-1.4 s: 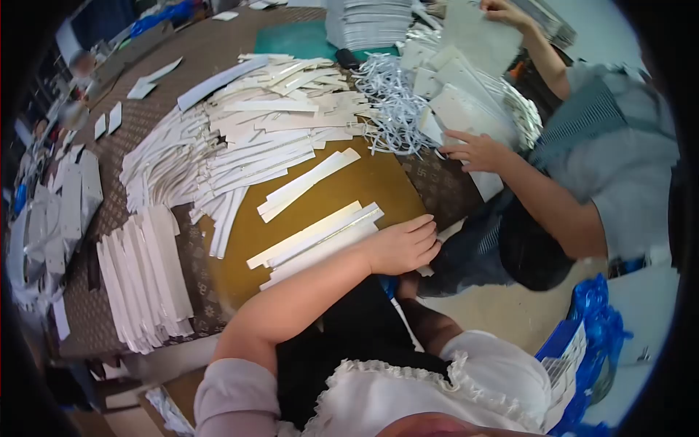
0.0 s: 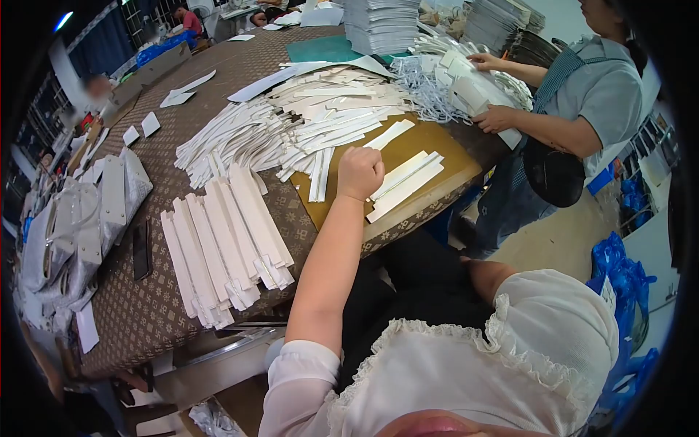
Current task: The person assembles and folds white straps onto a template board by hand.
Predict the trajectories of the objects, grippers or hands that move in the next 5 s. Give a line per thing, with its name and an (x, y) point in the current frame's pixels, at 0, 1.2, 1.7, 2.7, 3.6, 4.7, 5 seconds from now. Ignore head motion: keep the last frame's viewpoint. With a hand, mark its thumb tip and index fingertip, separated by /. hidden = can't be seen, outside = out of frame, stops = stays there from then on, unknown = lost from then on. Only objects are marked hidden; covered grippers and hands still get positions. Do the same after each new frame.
white printed paper sheet: (268, 81) (268, 81) (268, 81) (268, 81) (260, 69) (470, 44) (535, 34)
left hand: (377, 159)/(375, 166) (355, 151)/(357, 158) (353, 152)/(355, 158) (363, 155)/(365, 159) (352, 148)/(356, 149) (351, 147)/(342, 135) (347, 152)/(337, 139)
right hand: (449, 258)/(446, 257) (456, 258)/(454, 259) (455, 260)/(453, 262) (315, 83)/(308, 82) (307, 55)/(298, 39) (500, 82)/(497, 78) (546, 59)/(544, 57)

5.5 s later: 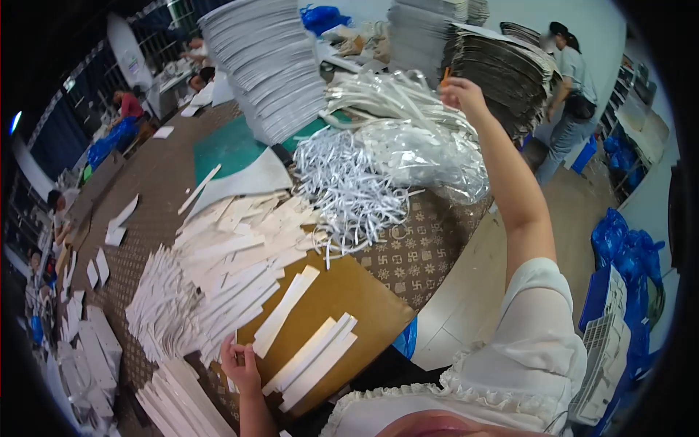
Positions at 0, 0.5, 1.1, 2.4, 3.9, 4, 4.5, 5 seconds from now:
curved white leather panel: (256, 178) (256, 178) (241, 180) outside hidden hidden hidden hidden
left hand: (247, 346)/(231, 333) (216, 344)/(213, 335) (229, 354)/(221, 344) (224, 346)/(219, 339) (266, 407)/(252, 399) (276, 411)/(262, 404) (281, 390)/(256, 373) (279, 409)/(245, 402)
right hand: (451, 82)/(447, 77) (298, 149)/(303, 149) (279, 166)/(287, 165) (528, 0)/outside (348, 316)/(340, 307) (345, 317)/(337, 308) (353, 310)/(347, 301) (442, 323)/(448, 321)

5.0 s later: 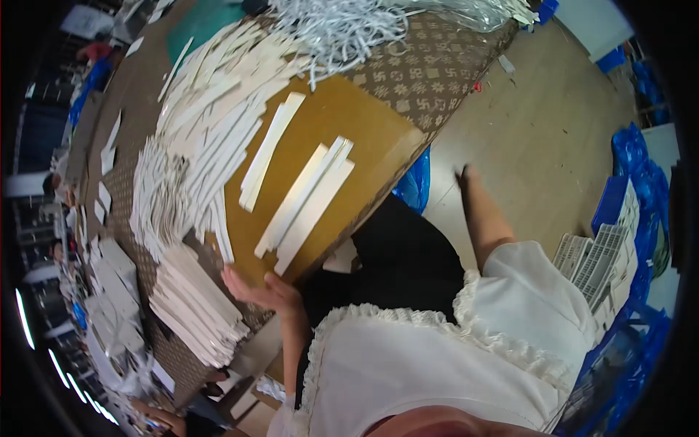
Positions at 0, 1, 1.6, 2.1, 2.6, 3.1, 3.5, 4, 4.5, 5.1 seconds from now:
notched white strap: (272, 151) (272, 151) (272, 151) (260, 177) (243, 177) (239, 190) (240, 193) (239, 191) (225, 161) (228, 173)
left hand: (269, 271)/(231, 269) (272, 269)/(233, 261) (272, 269)/(234, 269) (267, 270)/(232, 268) (224, 205)/(225, 202) (230, 202)/(231, 196) (231, 205)/(230, 200) (232, 202)/(231, 198) (213, 206)/(210, 202) (207, 223)/(202, 219)
right hand: (457, 172)/(463, 171) (520, 77)/(521, 71) (463, 74)/(463, 64) (250, 169)/(240, 170) (236, 177)/(228, 177) (220, 203)/(216, 206) (227, 208)/(225, 206) (226, 194)/(227, 190) outside (282, 224)/(274, 218)

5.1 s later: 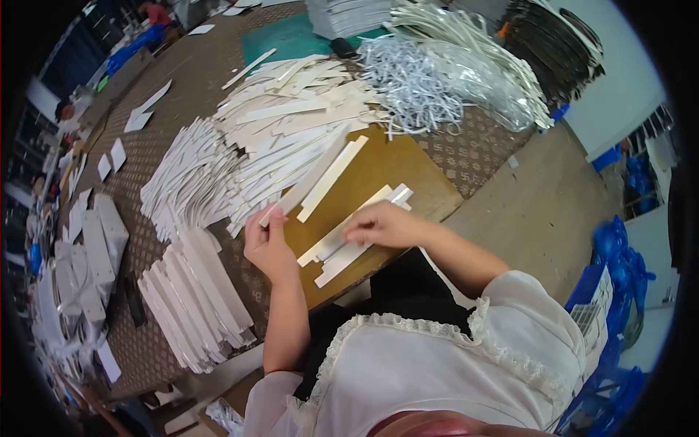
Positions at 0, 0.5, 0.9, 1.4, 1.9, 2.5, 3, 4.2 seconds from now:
notched white strap: (309, 177) (341, 225) (334, 223) (335, 226) (334, 230) (317, 236) (314, 240) (341, 222)
left hand: (280, 211)/(275, 206) (295, 251)/(289, 248) (305, 254)/(294, 254) (311, 258)/(299, 259) (311, 258)/(300, 259) (282, 261)/(272, 259) (332, 287)/(317, 273) (336, 286)/(316, 256)
right hand: (353, 235)/(343, 229) (321, 240)/(314, 222) (319, 240)/(321, 229) (323, 245)/(326, 234) (319, 251)/(324, 234) (317, 257)/(321, 235) (320, 252)/(318, 232) (358, 218)/(362, 210)

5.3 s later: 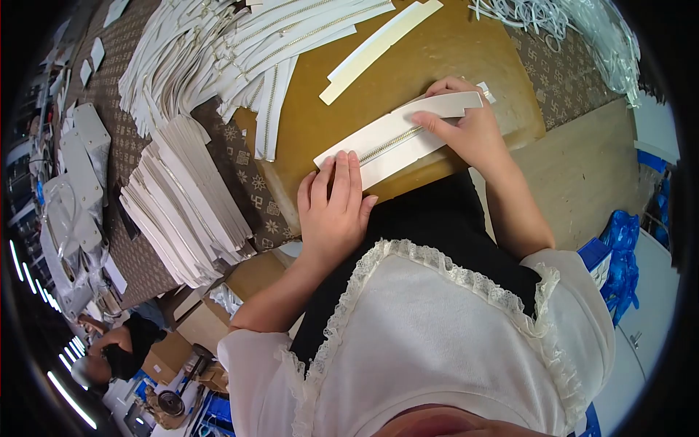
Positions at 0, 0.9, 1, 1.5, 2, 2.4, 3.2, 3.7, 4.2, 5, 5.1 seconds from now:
zipper panel with white straps attached: (395, 145) (395, 145) (395, 145) (395, 145) (395, 145) (395, 145) (395, 145) (395, 145) (373, 254) (357, 220) (359, 211)
notched white strap: (393, 123) (400, 120) (401, 119) (404, 114) (410, 112) (417, 109) (369, 142) (415, 122) (347, 258) (341, 220) (343, 214)
left hand: (368, 196)/(352, 156) (374, 199)/(354, 155) (375, 199)/(356, 155) (430, 168)/(420, 122) (430, 169)/(418, 122) (447, 156)/(434, 108) (448, 151)/(440, 107) (341, 205)/(325, 167) (362, 258)/(333, 215) (356, 193)/(341, 179) (357, 193)/(339, 170)
right hand: (418, 115)/(432, 101) (441, 94)/(453, 87) (440, 94)/(453, 87) (450, 88)/(463, 86) (459, 83)/(473, 83) (459, 83)/(473, 83) (466, 121)/(463, 79) (396, 188)/(376, 157) (377, 246)/(368, 212) (372, 185)/(374, 167) (378, 162)/(378, 145)

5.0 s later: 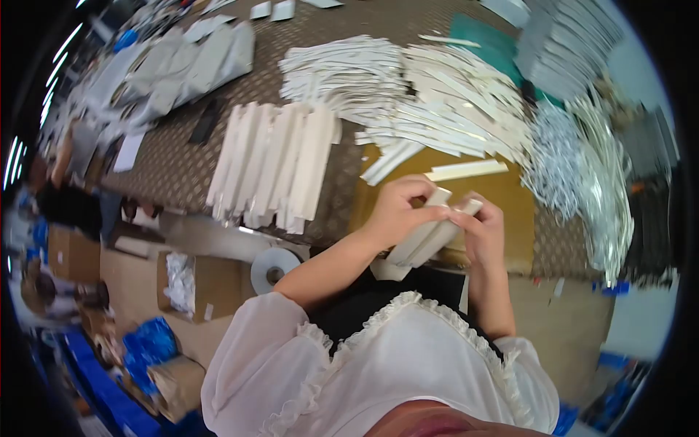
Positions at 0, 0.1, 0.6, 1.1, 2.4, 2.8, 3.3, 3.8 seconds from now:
zipper panel with white straps attached: (424, 237) (424, 235) (324, 153) (303, 144) (309, 161) stops
notched white strap: (415, 232) (414, 232) (314, 148) (288, 141) (296, 159) stops
white zipper with metal teeth: (393, 163) (393, 163) (393, 163) (393, 163) (400, 155) (418, 168) (435, 199) (445, 222)
left hand: (443, 214)/(438, 205) (444, 214)/(440, 200) (323, 168)/(310, 147) (312, 177)/(295, 152) (382, 171)/(373, 163) (401, 185)/(397, 176) (388, 193)/(387, 188) (403, 205)/(410, 199)
right hand: (452, 214)/(457, 208) (459, 207)/(461, 201) (475, 182)/(471, 171) (482, 193)/(478, 187) (454, 196)/(454, 184) (429, 189)/(433, 159) (465, 216)/(463, 203) (483, 211)/(480, 205)

